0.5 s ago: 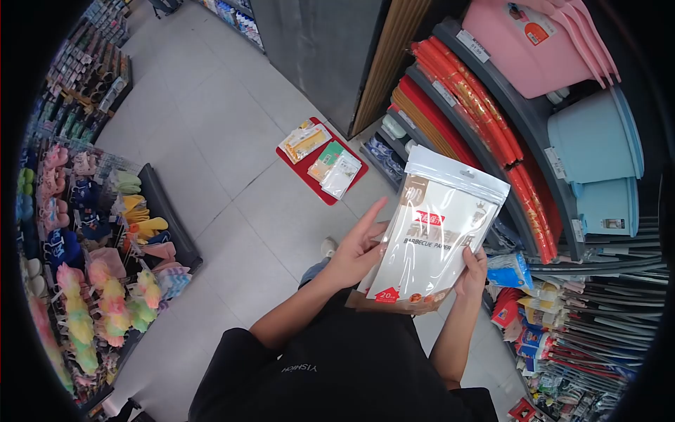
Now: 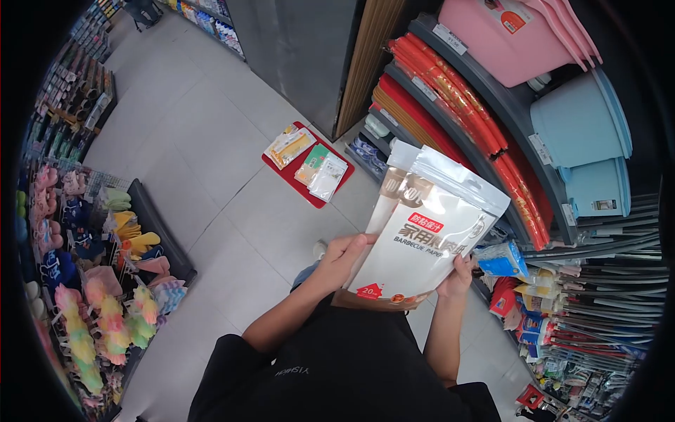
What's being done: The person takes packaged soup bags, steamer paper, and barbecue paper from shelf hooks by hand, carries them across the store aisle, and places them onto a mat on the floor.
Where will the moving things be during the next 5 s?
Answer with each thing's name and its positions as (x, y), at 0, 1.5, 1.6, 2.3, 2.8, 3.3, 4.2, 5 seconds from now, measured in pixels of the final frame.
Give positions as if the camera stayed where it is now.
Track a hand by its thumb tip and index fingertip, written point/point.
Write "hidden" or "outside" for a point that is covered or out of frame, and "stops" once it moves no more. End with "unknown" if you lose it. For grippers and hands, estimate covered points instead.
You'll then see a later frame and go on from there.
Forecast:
stack of white barbecue paper packs: (420, 232) (415, 233) (414, 233) (383, 243) (345, 223) (331, 204) (304, 175) (304, 164)
left hand: (363, 238)/(381, 241) (381, 262)/(386, 246) (382, 260)/(388, 242) (350, 241)/(354, 226) (331, 211)/(329, 195) (291, 204)/(284, 199) (257, 215)/(238, 200) (264, 212)/(252, 204)
right hand: (459, 258)/(454, 233) (447, 261)/(451, 244) (446, 260)/(450, 243) (418, 247)/(426, 228) (389, 220)/(384, 225) (355, 183)/(353, 187) (302, 161)/(304, 163) (310, 191)/(311, 194)

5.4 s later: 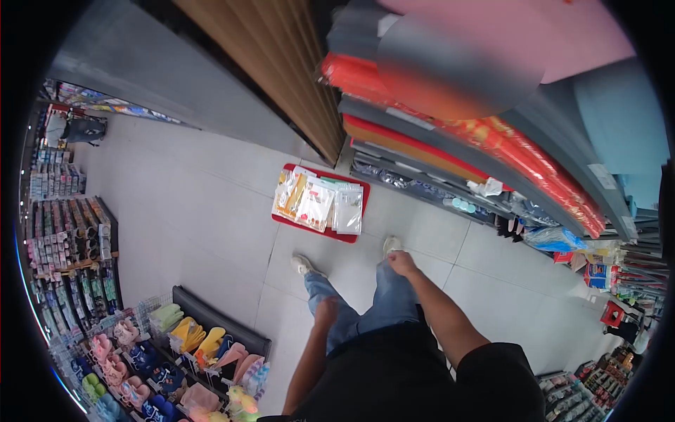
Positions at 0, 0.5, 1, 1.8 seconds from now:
left hand: (337, 301)/(336, 298) (348, 302)/(353, 293) unknown
right hand: (390, 259)/(390, 258) (456, 271)/(454, 271) (436, 310)/(434, 308) (437, 344)/(435, 342)

